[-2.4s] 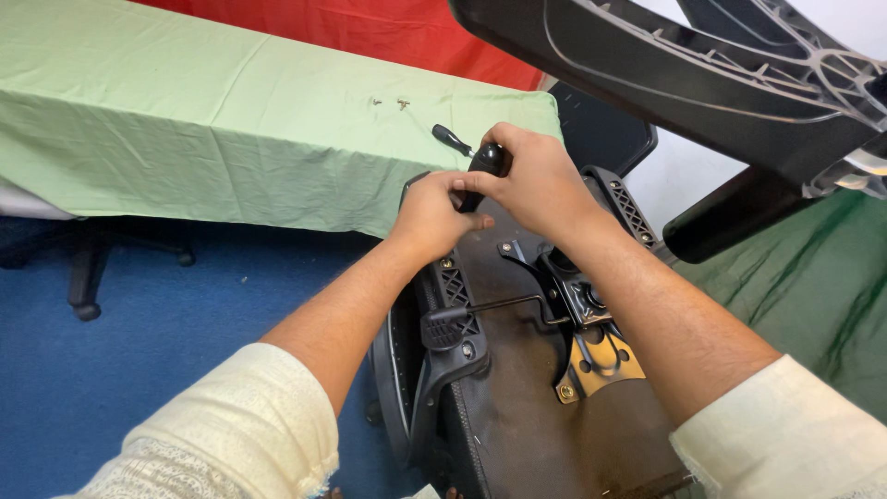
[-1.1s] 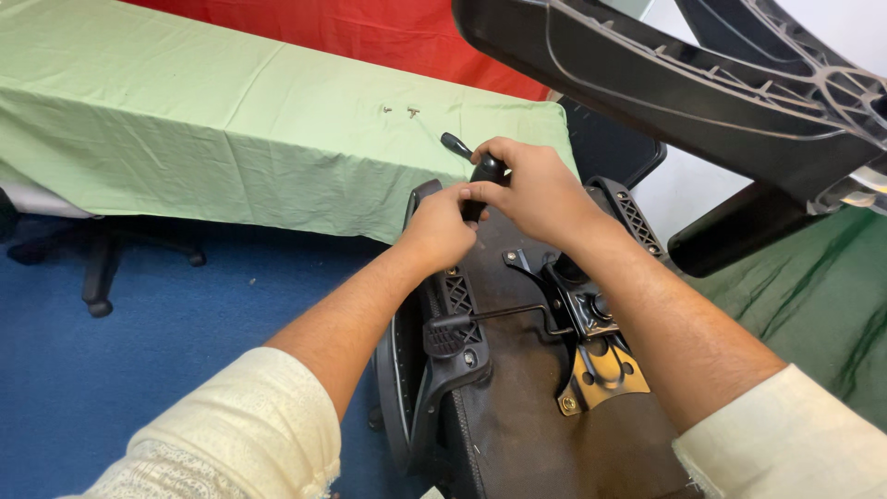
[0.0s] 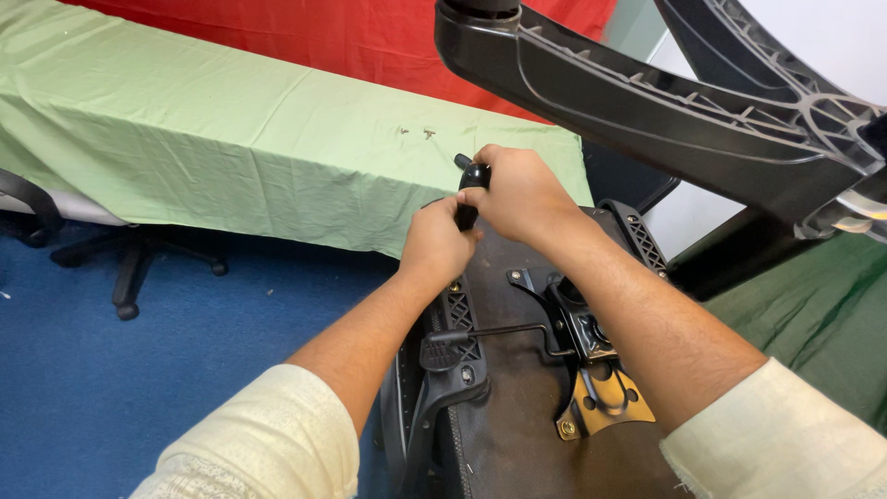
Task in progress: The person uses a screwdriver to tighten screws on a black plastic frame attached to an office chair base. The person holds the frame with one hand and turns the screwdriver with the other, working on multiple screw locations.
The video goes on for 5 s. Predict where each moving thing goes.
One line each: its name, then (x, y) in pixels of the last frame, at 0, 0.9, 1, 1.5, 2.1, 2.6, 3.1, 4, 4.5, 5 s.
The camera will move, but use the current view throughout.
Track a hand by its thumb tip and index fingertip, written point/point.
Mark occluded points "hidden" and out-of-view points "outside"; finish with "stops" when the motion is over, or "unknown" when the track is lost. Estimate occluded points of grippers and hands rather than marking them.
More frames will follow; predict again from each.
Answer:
large black-handled screwdriver: (470, 198) (483, 204) (483, 205) (480, 202) (485, 203) (484, 206) (485, 215) (480, 210) stops
left hand: (482, 229)/(469, 202) (491, 243)/(476, 227) (491, 243)/(479, 231) (476, 246)/(481, 225) (485, 249)/(477, 226) (491, 254)/(472, 234) (482, 248)/(485, 241) (480, 247)/(486, 238) (494, 238)/(487, 223) (497, 248)/(491, 213)
right hand: (462, 196)/(478, 165) (461, 198)/(491, 186) (463, 199)/(481, 170) (472, 209)/(472, 178) (471, 212)/(484, 182) (477, 216)/(481, 185) (475, 212)/(463, 168) (467, 215)/(482, 191) (467, 196)/(494, 192) (465, 208)/(492, 189)

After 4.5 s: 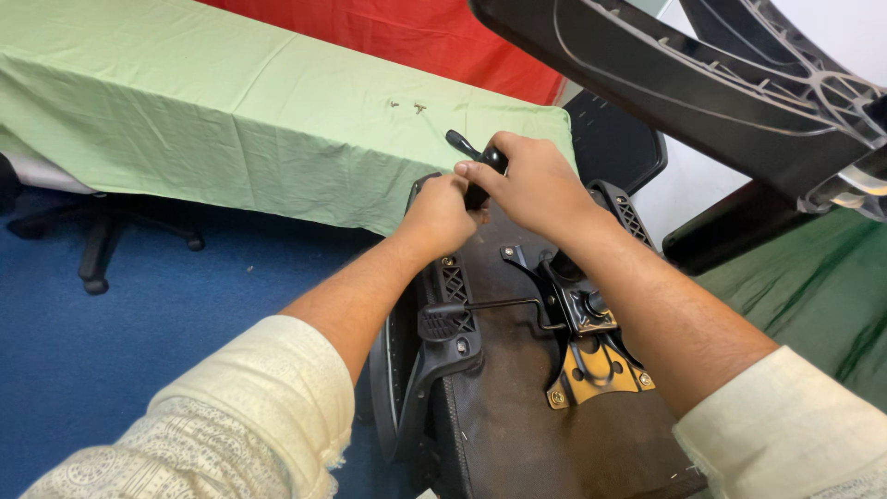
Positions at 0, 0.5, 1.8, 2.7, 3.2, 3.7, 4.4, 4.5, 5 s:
large black-handled screwdriver: (481, 184) (482, 184) (477, 188) (487, 197) (488, 196) (474, 189) (469, 185) (471, 183) (462, 190)
left hand: (487, 216)/(480, 202) (489, 226)/(485, 191) (474, 218)/(478, 210) (485, 228)/(492, 220) (488, 227)/(482, 213) (479, 230)/(470, 202) (475, 230)/(475, 197) (476, 230)/(463, 212) (467, 224)/(471, 222)
right hand: (464, 172)/(490, 168) (462, 183)/(490, 166) (467, 188)/(472, 156) (473, 196)/(492, 181) (475, 190)/(486, 161) (452, 172)/(478, 161) (443, 178)/(482, 152) (442, 172)/(484, 152) (455, 188)/(456, 165)

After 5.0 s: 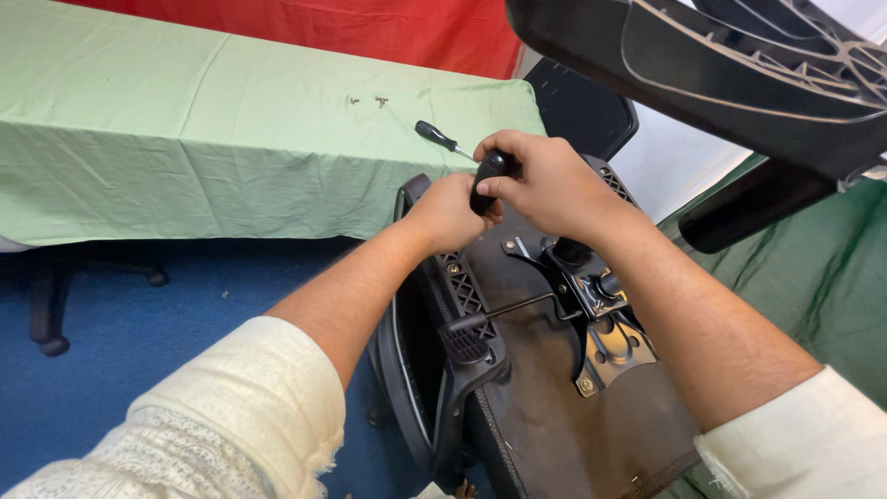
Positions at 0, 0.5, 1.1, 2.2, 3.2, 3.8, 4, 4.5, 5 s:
left hand: (491, 220)/(495, 216) (493, 219)/(482, 205) (497, 228)/(489, 196) (506, 220)/(487, 204) (502, 229)/(485, 208) (501, 215)/(493, 198) (491, 217)/(491, 212) (499, 226)/(489, 197) (496, 219)/(488, 197)
right hand: (485, 187)/(481, 162) (474, 177)/(503, 165) (474, 175)/(502, 163) (484, 165)/(505, 147) (496, 191)/(494, 154) (486, 189)/(495, 157) (491, 193)/(477, 153) (487, 182)/(497, 151) (492, 177)/(479, 134)

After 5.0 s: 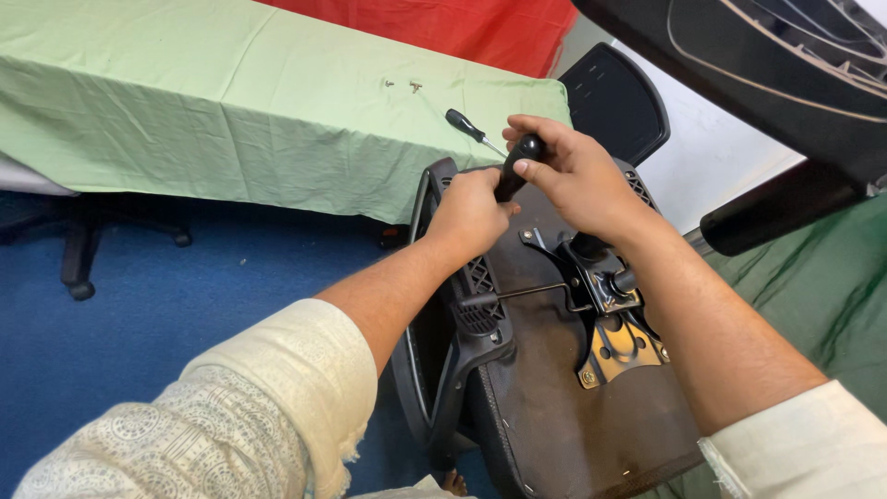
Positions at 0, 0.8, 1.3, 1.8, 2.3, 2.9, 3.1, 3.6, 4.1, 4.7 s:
left hand: (515, 209)/(509, 188) (514, 218)/(499, 198) (502, 219)/(498, 204) (503, 226)/(495, 204) (504, 227)/(499, 201) (496, 230)/(501, 208) (499, 229)/(499, 207) (506, 231)/(501, 207) (508, 223)/(496, 208) (511, 216)/(503, 206)
right hand: (517, 166)/(508, 123) (505, 172)/(493, 128) (497, 181)/(496, 140) (509, 184)/(500, 140) (499, 187)/(497, 148) (494, 185)/(510, 155) (497, 185)/(507, 151) (496, 188)/(505, 149) (496, 182)/(504, 144) (511, 179)/(504, 148)

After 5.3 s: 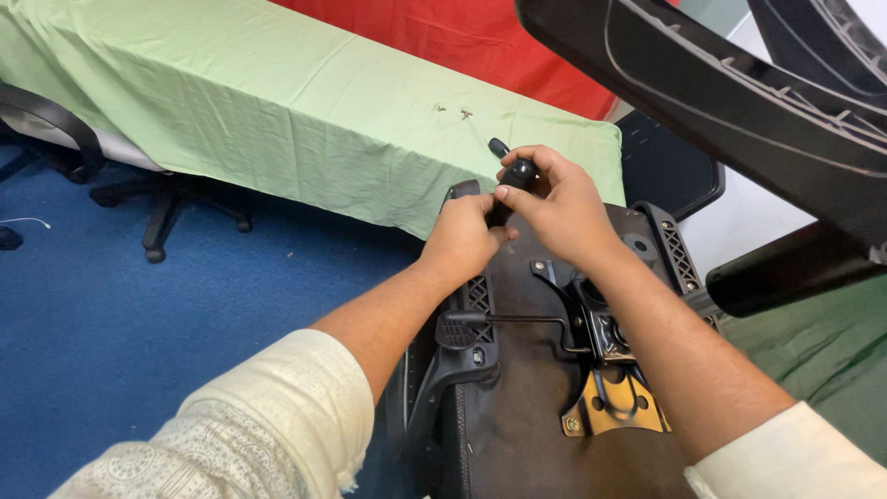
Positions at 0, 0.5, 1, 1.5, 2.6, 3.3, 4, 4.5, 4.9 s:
large black-handled screwdriver: (509, 193) (505, 192) (498, 192) (502, 186) (509, 184) (505, 190) (507, 209) (517, 311) (541, 278)
left hand: (515, 234)/(505, 219) (504, 231)/(498, 224) (501, 233)/(496, 224) (515, 231)/(492, 219) (515, 228)/(503, 217) (508, 237)/(493, 222) (504, 255)/(494, 233) (479, 306)/(508, 293) (506, 298)/(518, 291)
right hand: (501, 194)/(503, 166) (496, 189)/(505, 168) (497, 192)/(492, 157) (496, 185)/(496, 154) (511, 191)/(508, 142) (513, 196)/(501, 153) (507, 216)/(512, 171) (647, 355)/(630, 353) (640, 332)/(630, 316)

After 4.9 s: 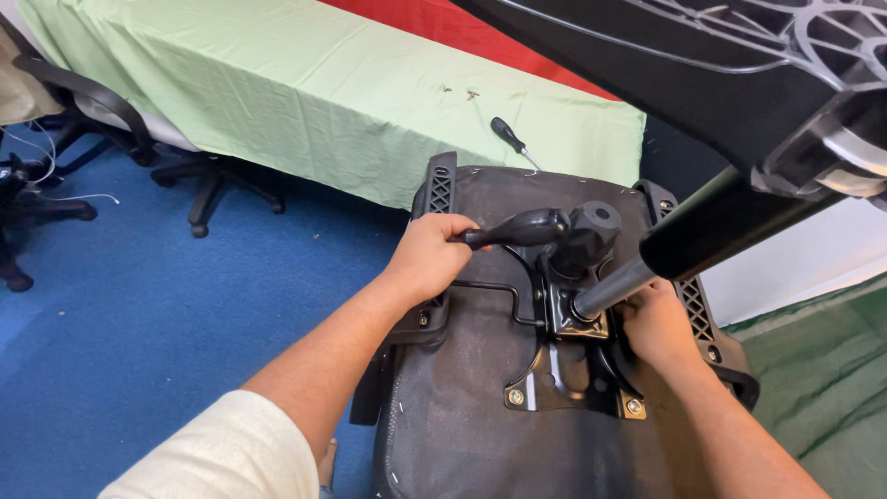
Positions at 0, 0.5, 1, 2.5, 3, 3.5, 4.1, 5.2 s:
large black-handled screwdriver: (502, 233) (498, 291) (509, 331) (525, 267) (510, 305) (492, 310) (486, 293) (499, 268)
small silver screw: hidden (617, 327) (523, 275) hidden hidden hidden hidden hidden
left hand: (464, 251)/(479, 245) (493, 243)/(471, 269) (499, 279)/(505, 262) (394, 173)/(400, 176) (419, 192)/(404, 217) (419, 163)/(414, 203) (410, 162)/(410, 199) (409, 154)/(425, 159)
right hand: (627, 307)/(617, 290) (618, 335)/(617, 327) (535, 275)/(527, 272) (598, 254)/(571, 252) (568, 286)/(539, 282) (543, 277)/(515, 280) (523, 245)/(501, 257) (479, 219)/(488, 232)

